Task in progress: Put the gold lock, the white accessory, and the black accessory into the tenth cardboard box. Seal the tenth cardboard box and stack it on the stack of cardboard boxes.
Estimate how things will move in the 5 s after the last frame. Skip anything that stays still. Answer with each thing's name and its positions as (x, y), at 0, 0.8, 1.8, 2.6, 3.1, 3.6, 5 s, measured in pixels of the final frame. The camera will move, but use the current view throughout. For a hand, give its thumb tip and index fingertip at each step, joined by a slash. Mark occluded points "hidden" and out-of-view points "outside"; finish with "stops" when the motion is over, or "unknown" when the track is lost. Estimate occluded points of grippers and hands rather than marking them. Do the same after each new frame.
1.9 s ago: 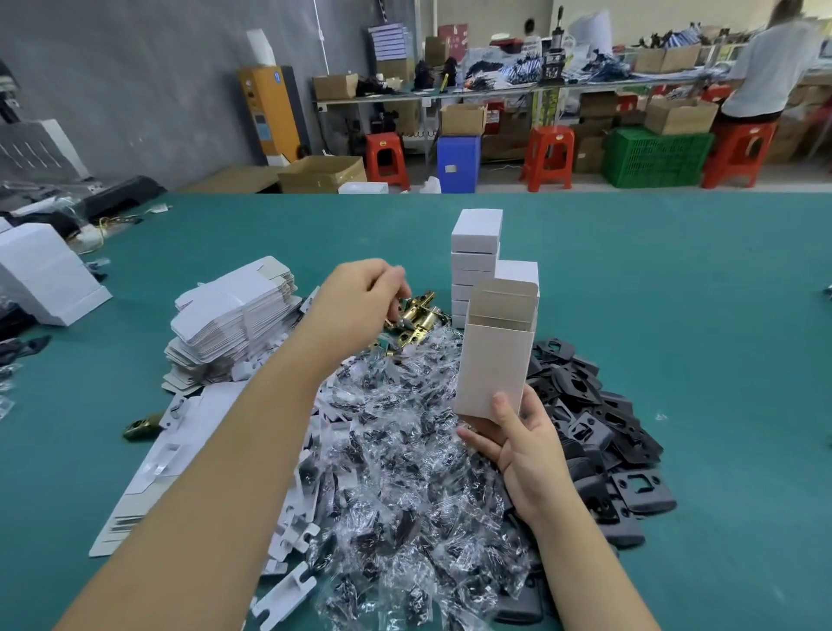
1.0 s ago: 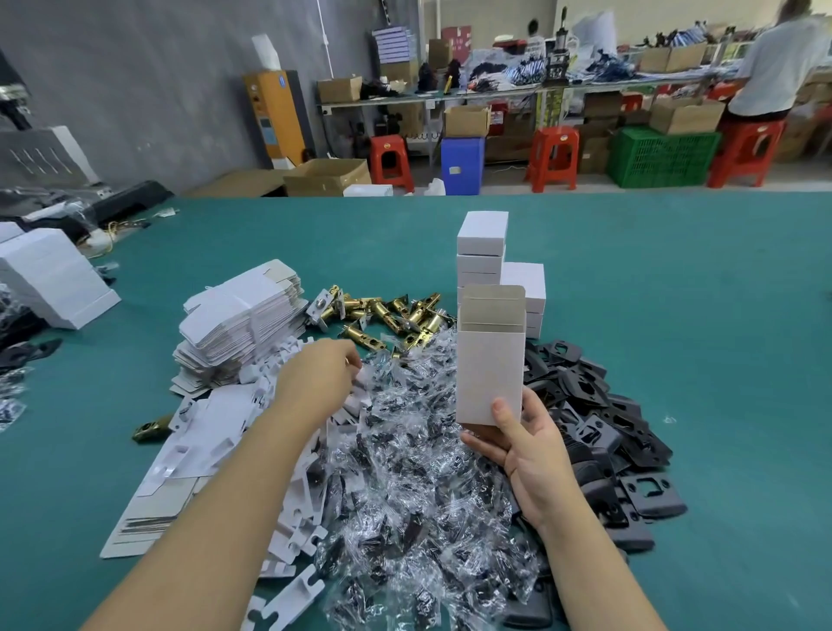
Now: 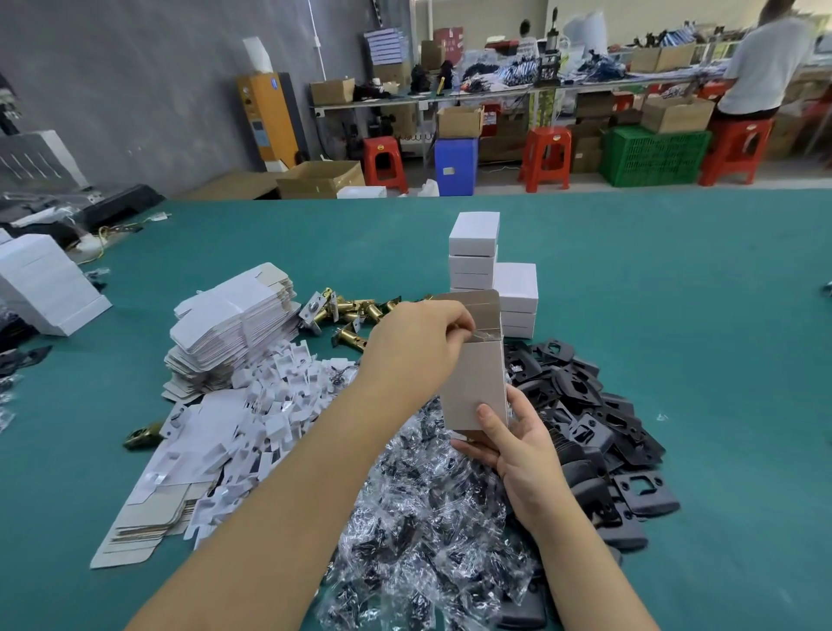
white cardboard box: (476, 377) (475, 375) (461, 408) (450, 420) (448, 418) (450, 422) (457, 430)
left hand: (464, 321)/(474, 323) (449, 314)/(467, 301) (437, 415)/(444, 377) (435, 383)/(439, 362) (429, 370)/(440, 357) (442, 388)/(443, 390) (459, 399)/(463, 375)
right hand: (475, 403)/(480, 379) (479, 408)/(482, 383) (482, 413)/(489, 368) (477, 413)/(466, 384) (477, 411)/(465, 381) (490, 408)/(484, 378) (498, 406)/(482, 380)

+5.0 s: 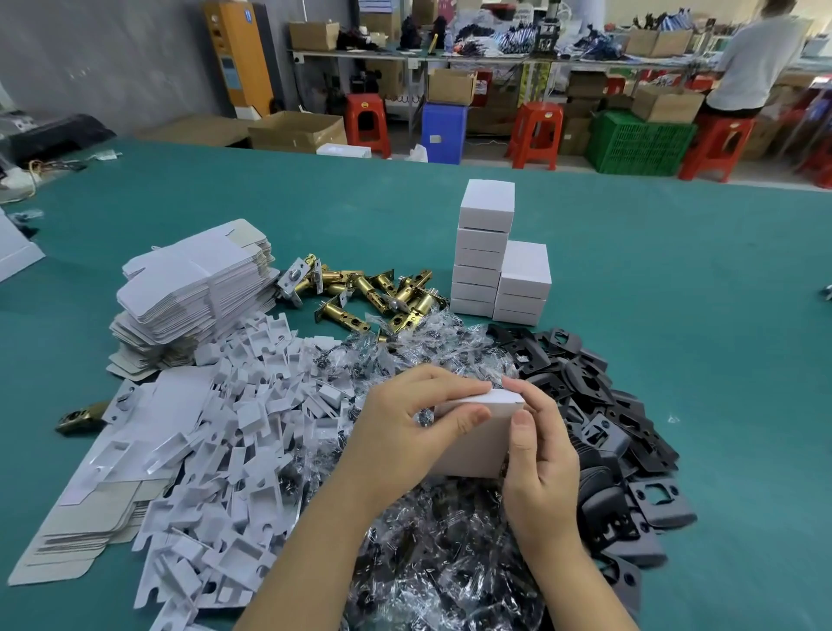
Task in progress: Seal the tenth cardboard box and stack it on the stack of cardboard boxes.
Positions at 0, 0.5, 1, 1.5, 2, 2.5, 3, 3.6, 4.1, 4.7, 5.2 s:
white cardboard box: (476, 436) (477, 440) (470, 436) (470, 435) (469, 439) (464, 439) (465, 434) (458, 372) (503, 343) (541, 250) (532, 253)
left hand: (483, 401)/(486, 372) (482, 408)/(498, 382) (445, 398)/(468, 376) (449, 406)/(473, 381) (468, 406)/(485, 383) (451, 406)/(479, 392) (455, 415)/(474, 369) (458, 401)/(456, 349) (451, 390)/(445, 325) (410, 370)/(410, 355) (417, 376)/(411, 349)
right hand: (525, 410)/(507, 379) (522, 416)/(507, 380) (520, 409)/(504, 378) (515, 409)/(500, 383) (504, 411)/(499, 391) (503, 417)/(489, 398) (497, 419)/(490, 396) (564, 395)/(544, 367) (530, 350)/(510, 348) (571, 255)/(551, 253) (564, 256)/(546, 258)

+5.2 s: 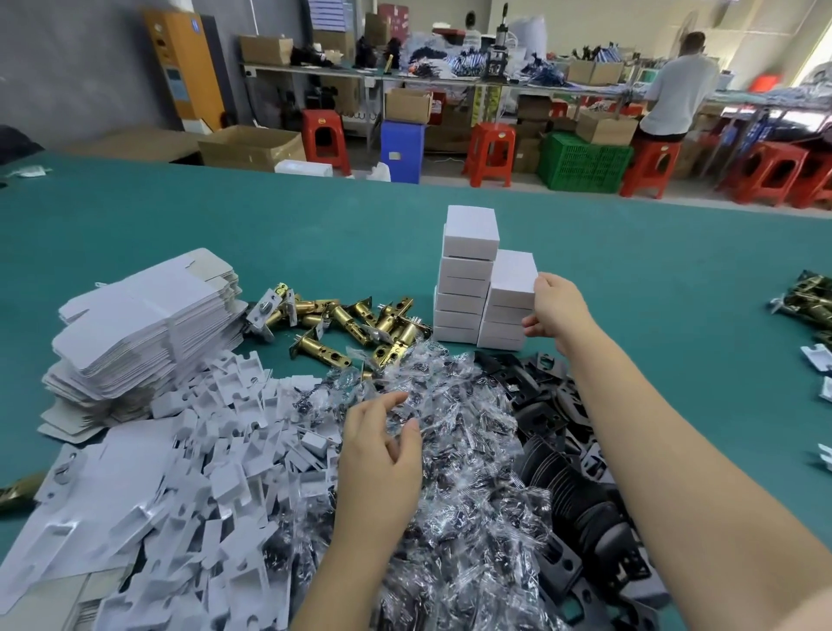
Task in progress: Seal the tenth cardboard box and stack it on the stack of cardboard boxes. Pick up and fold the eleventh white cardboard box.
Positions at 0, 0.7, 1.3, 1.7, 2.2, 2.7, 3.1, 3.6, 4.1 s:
white cardboard box: (101, 498) (101, 498) (101, 498) (101, 498) (101, 498) (123, 461) (122, 461) (134, 472) (264, 365)
left hand: (412, 419)/(403, 389) (415, 415)/(425, 404) (285, 412)/(285, 404) (125, 523)/(124, 516) (212, 491)/(198, 459) (159, 479)/(125, 475) (135, 482)/(120, 500) (95, 489)/(117, 489) (220, 386)/(237, 362)
right hand: (546, 282)/(528, 283) (444, 529)/(437, 485) (458, 540)/(455, 500) (460, 539)/(456, 501) (460, 541)/(456, 504) (462, 541)/(456, 505) (463, 544)/(458, 509) (462, 543)/(457, 508) (456, 525)/(450, 518)

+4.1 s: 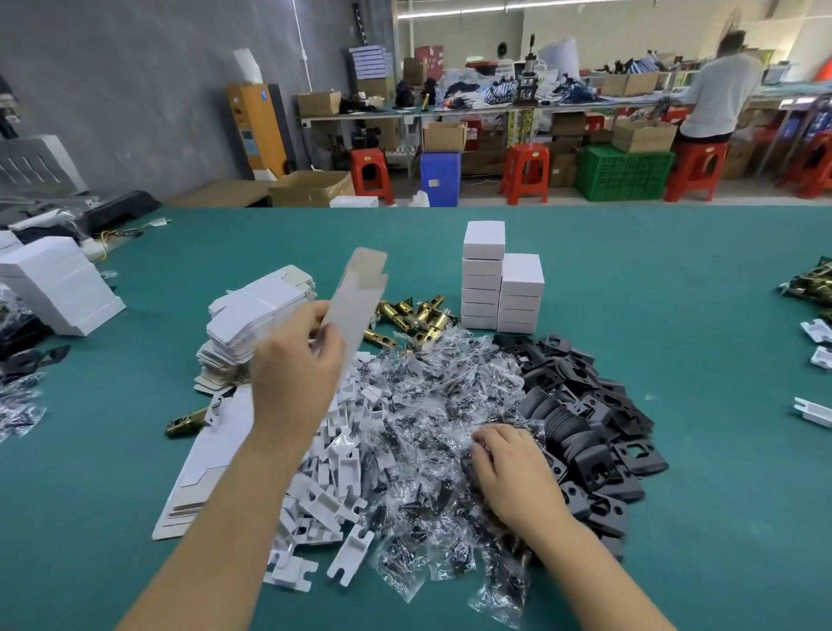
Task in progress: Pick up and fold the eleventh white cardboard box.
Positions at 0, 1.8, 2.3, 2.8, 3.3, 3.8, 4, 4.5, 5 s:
white cardboard box: (348, 312) (506, 396) (504, 400) (490, 406) (481, 409) (476, 417) (474, 421) (480, 431) (482, 440)
left hand: (325, 326)/(333, 313) (516, 398)/(495, 350) (498, 381)/(453, 325) (478, 386)/(464, 347) (468, 382)/(447, 343) (457, 381)/(457, 366) (454, 384)/(457, 378) (461, 381)/(462, 379) (457, 378)/(465, 388)
right hand: (472, 439)/(470, 441) (523, 383)/(473, 391) (515, 379)/(472, 387) (503, 383)/(483, 379) (499, 393)/(503, 353) (494, 399)/(487, 377) (493, 399)/(486, 377) (502, 393)/(492, 381) (498, 397)/(492, 386)

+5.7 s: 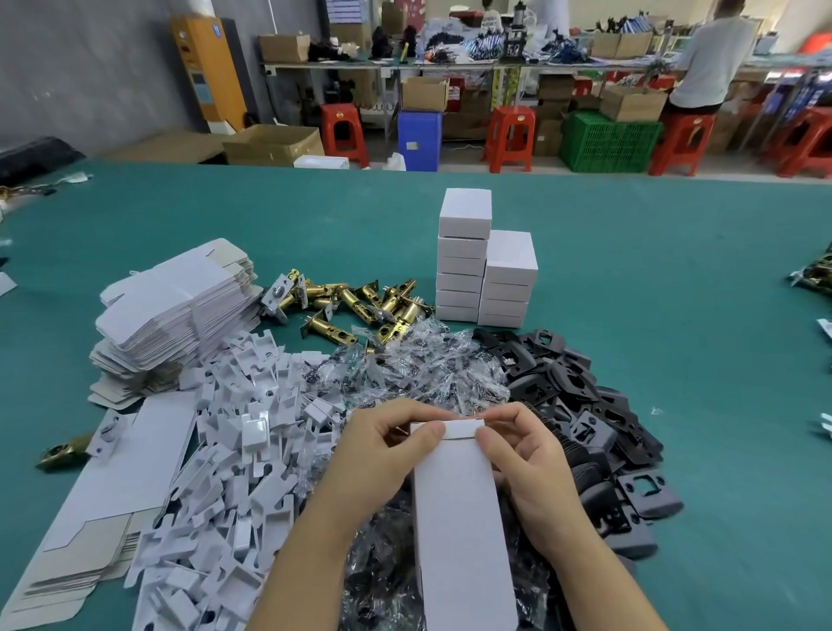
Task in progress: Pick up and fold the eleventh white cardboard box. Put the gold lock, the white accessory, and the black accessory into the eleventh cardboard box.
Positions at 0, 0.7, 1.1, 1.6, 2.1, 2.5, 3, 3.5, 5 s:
white cardboard box: (460, 510) (463, 507) (462, 511) (465, 514) (474, 518) (478, 487) (456, 450) (475, 402) (475, 388)
gold lock latch: (329, 330) (329, 330) (329, 330) (329, 330) (329, 330) (329, 330) (329, 330) (329, 330) (356, 338)
left hand: (442, 423)/(455, 415) (434, 417)/(450, 394) (420, 411)/(444, 389) (418, 415)/(446, 395) (451, 464)/(453, 394) (420, 398)/(443, 387) (410, 397)/(436, 410) (440, 430)/(445, 398) (315, 336)/(357, 314)
right hand: (470, 429)/(476, 423) (460, 444)/(448, 411) (460, 454)/(441, 421) (459, 453)/(441, 422) (453, 453)/(444, 425) (483, 421)/(459, 407) (441, 465)/(442, 416) (468, 434)/(465, 407) (474, 417)/(469, 389)

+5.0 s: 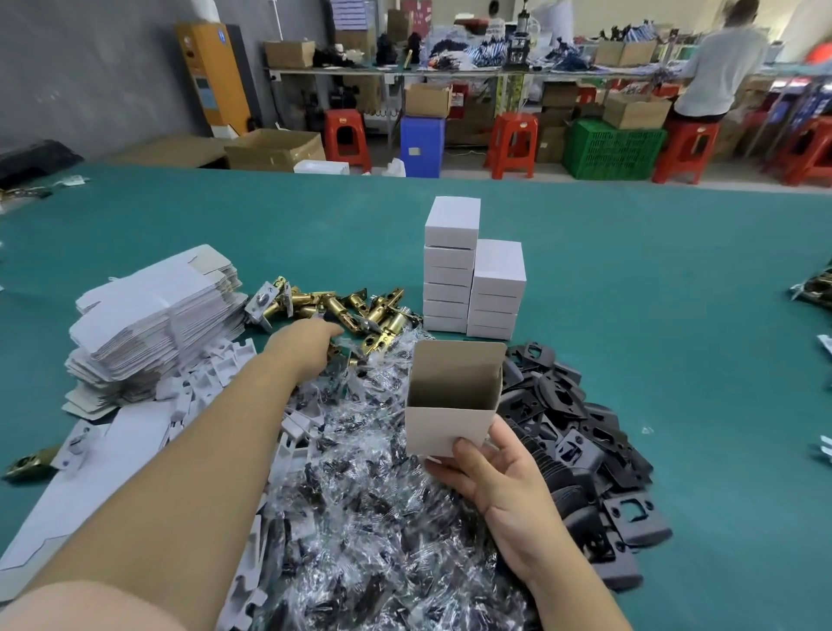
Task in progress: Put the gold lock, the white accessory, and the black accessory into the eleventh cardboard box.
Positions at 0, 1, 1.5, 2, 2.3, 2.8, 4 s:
white cardboard box: (452, 406) (449, 409) (458, 404) (454, 409) (448, 405) (417, 410) (427, 402)
gold lock latch: (338, 349) (346, 252) (449, 367) (458, 371) (431, 382) (395, 396) (407, 382)
left hand: (298, 345)/(343, 323) (337, 252)/(336, 211) (451, 354)/(452, 320) (467, 353)/(475, 347) (449, 352)/(455, 353) (349, 309)/(354, 335) (327, 312)/(327, 312)
right hand: (449, 438)/(448, 406) (446, 447)/(449, 403) (457, 439)/(452, 402) (455, 443)/(449, 402) (452, 445)/(449, 403) (436, 455)/(438, 410) (443, 452)/(443, 405)

